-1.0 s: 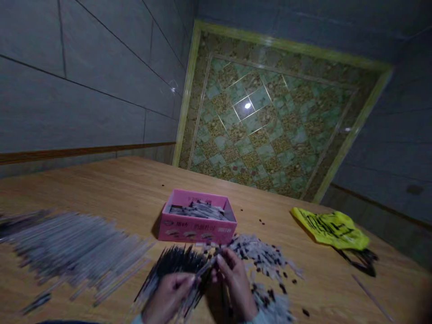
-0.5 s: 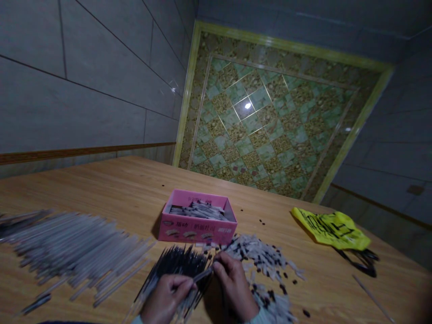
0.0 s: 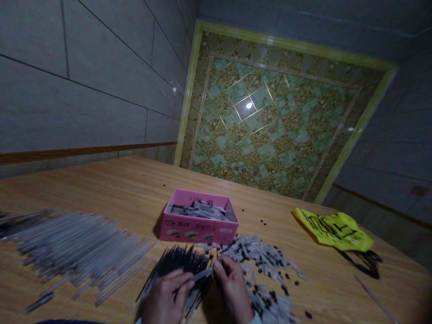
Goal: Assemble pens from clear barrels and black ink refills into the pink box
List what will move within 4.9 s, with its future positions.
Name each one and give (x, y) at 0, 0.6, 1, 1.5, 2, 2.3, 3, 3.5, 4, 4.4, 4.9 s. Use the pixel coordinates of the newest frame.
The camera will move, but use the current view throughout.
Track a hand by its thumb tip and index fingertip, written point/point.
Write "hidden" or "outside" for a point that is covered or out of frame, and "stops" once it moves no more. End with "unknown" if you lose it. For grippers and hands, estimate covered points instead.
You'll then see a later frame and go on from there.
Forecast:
clear pen barrel: (200, 275) (213, 247) (218, 215) hidden hidden hidden hidden hidden hidden hidden hidden
clear pen barrel: hidden hidden hidden (170, 253) (173, 258) (171, 257) (174, 252) (178, 259) (179, 262) (181, 264) (181, 265)
left hand: (192, 280)/(195, 276) (139, 269)/(147, 258) (131, 272)/(144, 270) (172, 258)/(176, 260) (175, 257)/(177, 255) (174, 256)/(175, 254) (180, 255)/(180, 249) (178, 259)/(176, 253) (180, 262)/(177, 255) stops
right hand: (214, 261)/(219, 275) (231, 251)/(232, 251) (233, 216)/(232, 216) (227, 258)/(226, 252) (235, 277)/(228, 271) (233, 276)/(227, 270) (228, 263)/(223, 258) (225, 263)/(219, 258) (227, 262)/(222, 259) (220, 249)/(218, 246) (223, 258)/(220, 256)

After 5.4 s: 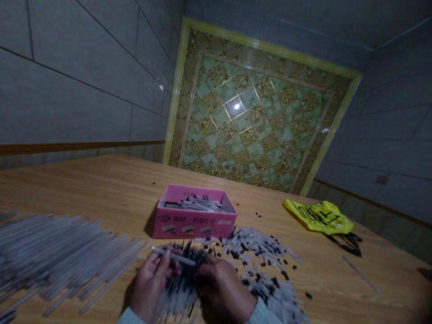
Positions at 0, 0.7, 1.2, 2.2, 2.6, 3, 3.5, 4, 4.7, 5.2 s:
clear pen barrel: (174, 257) (170, 254) (168, 251) (177, 254) (178, 256) (178, 255) (178, 256) (178, 257) (180, 259) (182, 263)
black ink refill: hidden (199, 268) (209, 251) hidden hidden hidden hidden hidden hidden hidden
left hand: (175, 252)/(175, 251) (170, 249)/(168, 248) (164, 250)/(164, 246) (173, 258)/(174, 251) (176, 260)/(177, 252) (177, 260)/(176, 252) (177, 260)/(176, 254) (181, 260)/(177, 254) (184, 260)/(178, 253) (189, 262)/(181, 257)
right hand: (206, 290)/(195, 287) (208, 279)/(200, 276) (230, 253)/(230, 247) (229, 246)/(225, 243) (223, 258)/(218, 254) (224, 261)/(220, 262) (212, 259)/(211, 253) (212, 262)/(213, 256) (207, 264)/(208, 260) (211, 260)/(210, 281)

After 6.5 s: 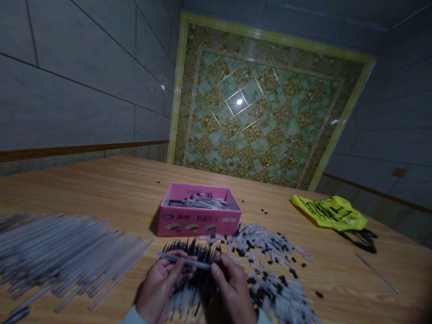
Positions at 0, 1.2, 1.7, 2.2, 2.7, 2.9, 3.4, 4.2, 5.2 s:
clear pen barrel: (186, 261) (189, 256) (191, 260) (196, 269) (198, 267) (199, 270) (195, 272) (222, 225) hidden
translucent pen cap: hidden hidden hidden (229, 244) (222, 251) (219, 255) (213, 262) hidden hidden
left hand: (189, 258)/(182, 255) (187, 258)/(191, 255) (191, 263)/(194, 256) (198, 270)/(201, 263) (197, 269)/(201, 266) (199, 271)/(202, 272) (197, 275)/(198, 273) (143, 257)/(145, 255) (179, 246)/(178, 243)
right hand: (213, 264)/(213, 279) (232, 257)/(224, 255) (231, 260)/(225, 262) (232, 240)/(229, 238) (222, 250)/(219, 248) (222, 252)/(219, 257) (217, 254)/(217, 266) (243, 225)/(241, 225) (224, 283)/(226, 283)

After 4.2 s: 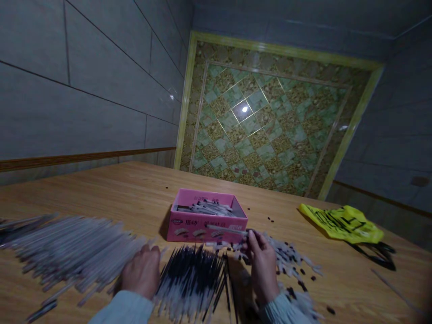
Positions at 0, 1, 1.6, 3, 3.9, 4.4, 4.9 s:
clear pen barrel: hidden (185, 253) (175, 251) (184, 254) (185, 259) (187, 261) (188, 263)
left hand: (154, 259)/(156, 257) (188, 250)/(187, 247) (175, 250)/(175, 244) (183, 257)/(185, 251) (194, 256)/(188, 255) (198, 259)/(187, 258) (201, 263)/(189, 260)
right hand: (249, 231)/(247, 231) (231, 290)/(233, 290) (211, 306)/(210, 313) (255, 263)/(249, 262) (211, 277)/(214, 270) (212, 278)/(212, 272) (217, 267)/(211, 289)

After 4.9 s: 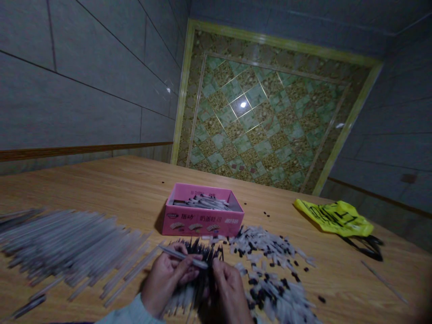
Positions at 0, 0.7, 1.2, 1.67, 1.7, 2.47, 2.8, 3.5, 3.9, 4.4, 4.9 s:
clear pen barrel: (183, 257) (185, 257) (185, 257) (191, 250) (191, 250) (201, 261) (201, 262) (199, 266) (198, 266) (206, 241) (216, 204)
translucent pen cap: hidden hidden hidden hidden hidden (227, 249) (226, 251) (220, 259) (219, 262) hidden hidden
left hand: (196, 257)/(185, 254) (197, 258)/(186, 254) (195, 255)/(186, 252) (194, 255)/(197, 246) (195, 255)/(197, 247) (196, 260)/(200, 259) (196, 262)/(200, 260) (197, 266)/(201, 264) (196, 268)/(198, 266) (177, 246)/(181, 238) (146, 258)/(155, 251)
right hand: (213, 260)/(207, 282) (207, 268)/(206, 278) (212, 261)/(209, 281) (241, 265)/(237, 263) (241, 266)/(236, 264) (230, 243)/(227, 249) (230, 242)/(229, 252) (220, 258)/(218, 265) (221, 259)/(226, 273) (232, 243)/(231, 245) (232, 203)/(232, 202)

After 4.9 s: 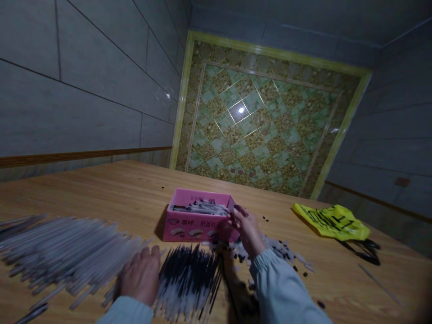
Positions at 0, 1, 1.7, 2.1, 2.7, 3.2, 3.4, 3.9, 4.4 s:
clear pen barrel: hidden (170, 241) (185, 261) (185, 260) (180, 257) (177, 253) (170, 251) (184, 257) (179, 253)
black ink refill: hidden (223, 264) (222, 266) (222, 267) (221, 261) (219, 255) (203, 264) (209, 268) hidden
left hand: (147, 264)/(156, 257) (172, 247)/(174, 242) (188, 252)/(187, 246) (192, 256)/(188, 252) (186, 250)/(182, 249) (179, 248)/(178, 246) (171, 249)/(172, 245) (190, 254)/(187, 253) (180, 254)/(181, 250)
right hand: (232, 208)/(232, 207) (233, 270)/(232, 274) (231, 275)/(230, 275) (231, 275)/(229, 279) (227, 275)/(223, 270) (222, 264)/(219, 264) (218, 270)/(216, 269) (217, 269)/(214, 268) (241, 266)/(241, 268)

